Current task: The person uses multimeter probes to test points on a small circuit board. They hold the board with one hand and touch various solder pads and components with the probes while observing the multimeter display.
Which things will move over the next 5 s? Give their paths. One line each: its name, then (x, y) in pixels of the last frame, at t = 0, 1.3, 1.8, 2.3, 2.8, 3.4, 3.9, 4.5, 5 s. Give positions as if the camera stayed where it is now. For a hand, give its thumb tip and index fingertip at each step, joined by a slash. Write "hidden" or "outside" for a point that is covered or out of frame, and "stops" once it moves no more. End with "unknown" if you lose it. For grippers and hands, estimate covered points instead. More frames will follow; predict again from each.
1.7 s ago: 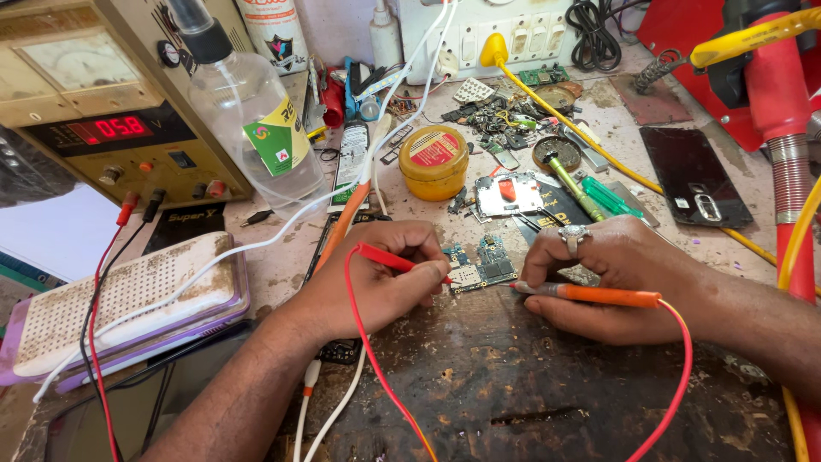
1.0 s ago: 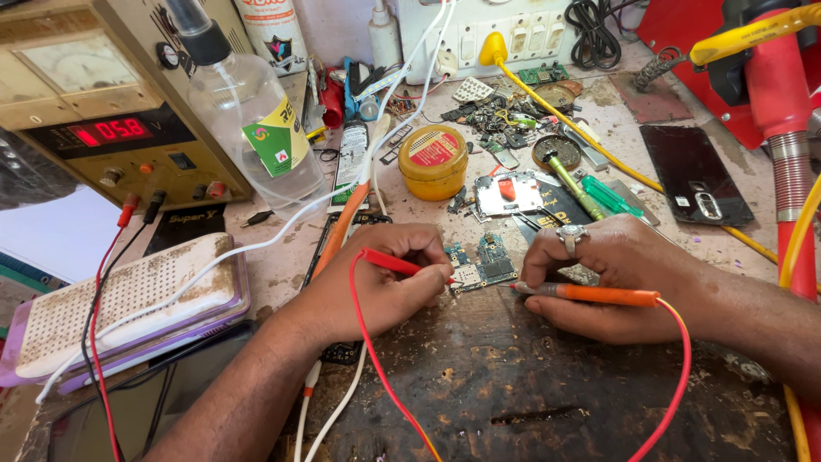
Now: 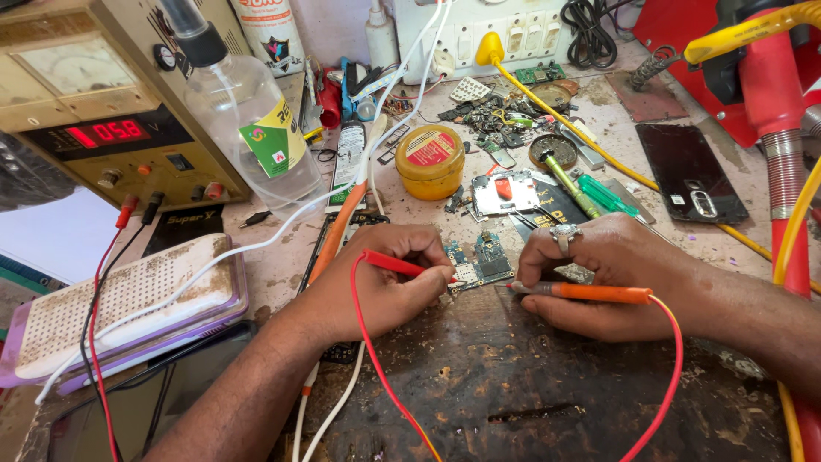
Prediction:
orange test probe with indicator light: (586, 293) (589, 284) (601, 281) (600, 279) (600, 280) (599, 278) (597, 279) (596, 279) (596, 288)
right hand: (530, 309)/(526, 284) (546, 297)/(534, 276) (554, 294)/(552, 273) (554, 294)/(546, 273) (547, 293)/(550, 277) (550, 290)/(556, 276) (547, 292)/(550, 278) (545, 294)/(544, 281) (544, 303)/(551, 287)

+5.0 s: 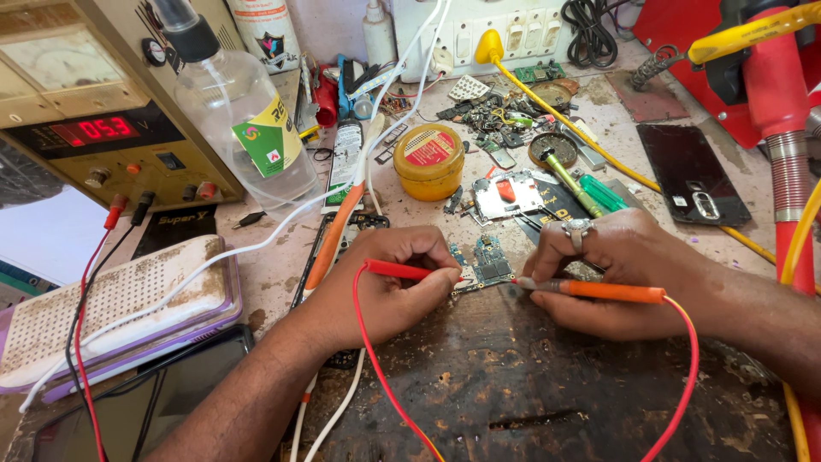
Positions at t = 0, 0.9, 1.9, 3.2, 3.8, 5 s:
orange test probe with indicator light: (595, 290) (602, 276) (588, 271) stops
right hand: (542, 305)/(550, 289) (542, 288)/(547, 269) (543, 281)/(543, 261) (543, 282)/(545, 261) (548, 280)/(547, 262) (540, 285)/(537, 261)

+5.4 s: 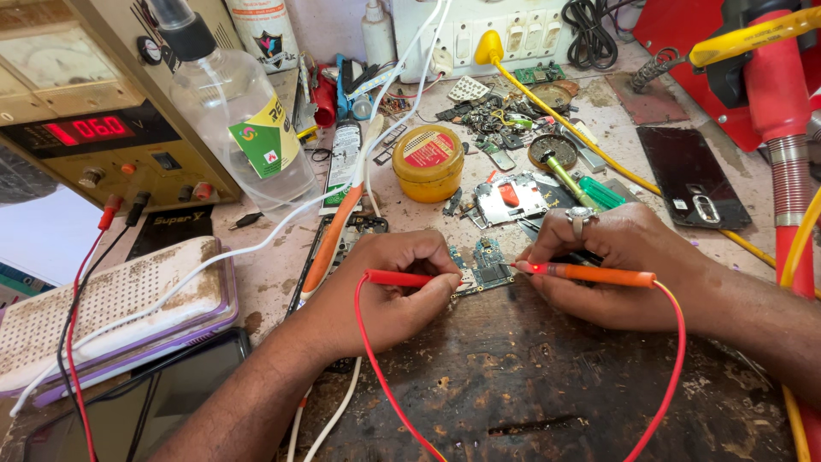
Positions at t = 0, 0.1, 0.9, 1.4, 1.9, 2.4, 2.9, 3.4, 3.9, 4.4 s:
orange test probe with indicator light: (588, 273) (587, 272) (579, 257) (574, 261) (576, 261) (578, 262) (575, 261) (580, 253) (575, 256) (574, 258)
right hand: (542, 285)/(540, 266) (548, 287)/(540, 264) (541, 271)/(533, 246) (540, 278)/(531, 251) (540, 280)/(531, 252) (539, 280)/(531, 252) (541, 280)/(530, 251) (542, 267)/(536, 242) (535, 271)/(529, 246) (540, 274)/(528, 248)

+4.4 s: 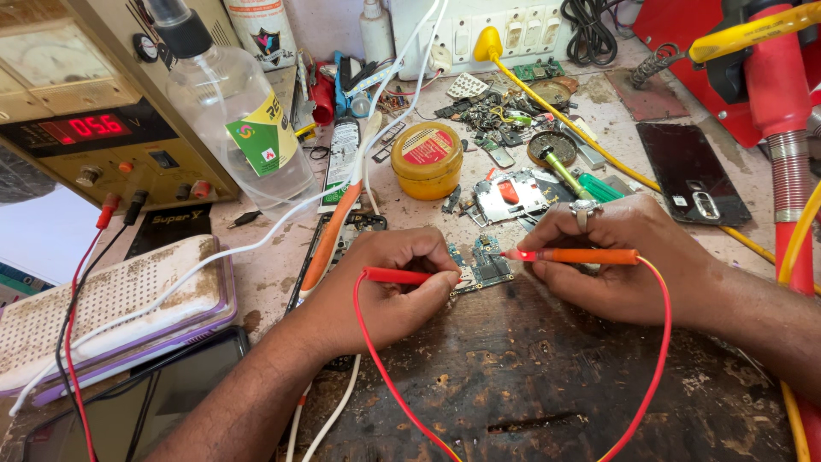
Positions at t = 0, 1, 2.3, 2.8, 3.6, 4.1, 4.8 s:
orange test probe with indicator light: (573, 255) (593, 252) (595, 260) (592, 260) (595, 259) (594, 257) (590, 267)
right hand: (540, 271)/(528, 245) (552, 269)/(544, 251) (561, 280)/(550, 272) (564, 279)/(550, 267) (565, 278)/(554, 269) (562, 280)/(554, 269) (554, 289)/(552, 281)

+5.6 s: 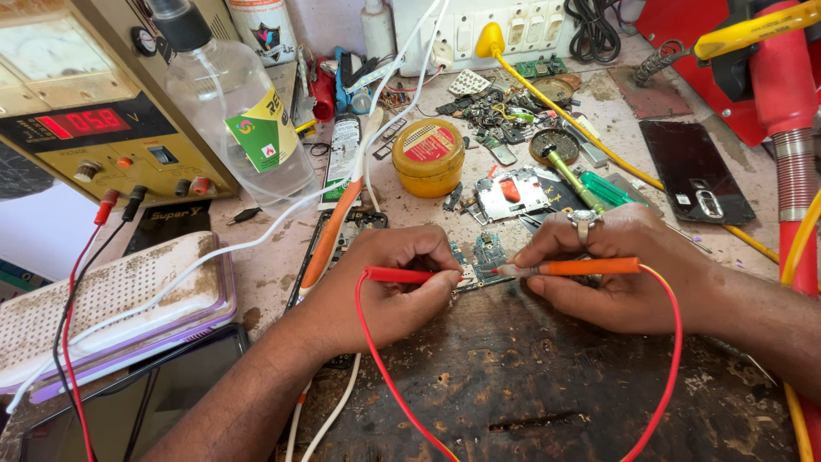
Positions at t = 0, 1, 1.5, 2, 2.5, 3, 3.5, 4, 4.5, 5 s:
orange test probe with indicator light: (572, 267) (569, 265) (571, 264) (597, 242) (587, 241) (587, 249) (589, 249) (598, 255) (604, 274) (592, 292)
left hand: (451, 283)/(445, 283) (454, 283)/(446, 284) (454, 282)/(446, 283) (452, 283)/(447, 284) (451, 283)/(447, 284) (451, 283)/(446, 284) (452, 283)/(447, 284) (451, 285)/(447, 284) (463, 283)/(449, 285) (477, 286)/(468, 267)
right hand: (536, 290)/(529, 274) (533, 285)/(522, 261) (539, 285)/(531, 274) (554, 262)/(558, 245) (545, 259)/(549, 232) (546, 266)/(553, 242) (552, 266)/(551, 243) (555, 272)/(561, 264) (559, 294)/(561, 290) (548, 295)/(543, 274)

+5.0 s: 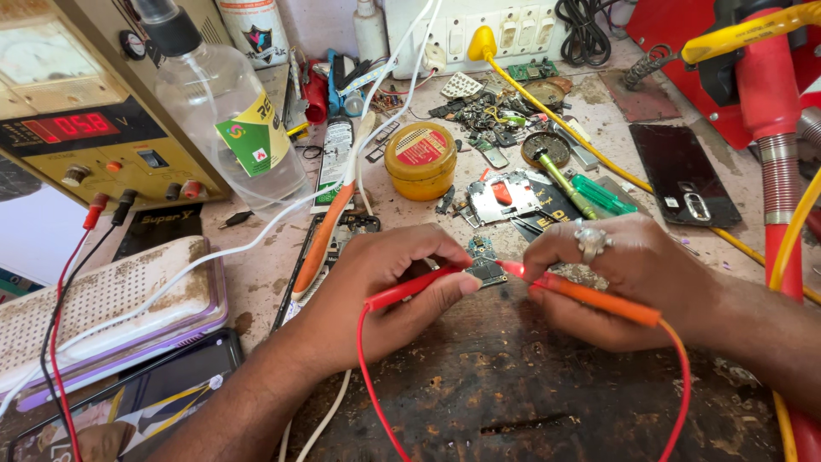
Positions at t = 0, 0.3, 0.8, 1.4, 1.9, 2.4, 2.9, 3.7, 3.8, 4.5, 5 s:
red test probe: (408, 287) (409, 290) (404, 296) (376, 248) (382, 233) (384, 257) (388, 261) (391, 264) stops
orange test probe with indicator light: (584, 294) (582, 304) (585, 300) (591, 271) (595, 267) (601, 243) (593, 256) (595, 256) (594, 256) (587, 261) (583, 261)
left hand: (470, 288)/(461, 269) (468, 294)/(463, 265) (461, 293)/(459, 267) (434, 252)/(438, 231) (421, 225)/(438, 233) (435, 272)/(435, 266) (435, 275)/(426, 267) stops
right hand: (540, 297)/(535, 276) (525, 306)/(536, 275) (533, 292)/(523, 266) (534, 269)/(532, 246) (533, 279)/(531, 260) (540, 275)/(525, 259) (536, 278)/(524, 260) (533, 280)/(528, 261) (535, 280)/(527, 269) (531, 287)/(528, 269) (529, 289)/(523, 267)

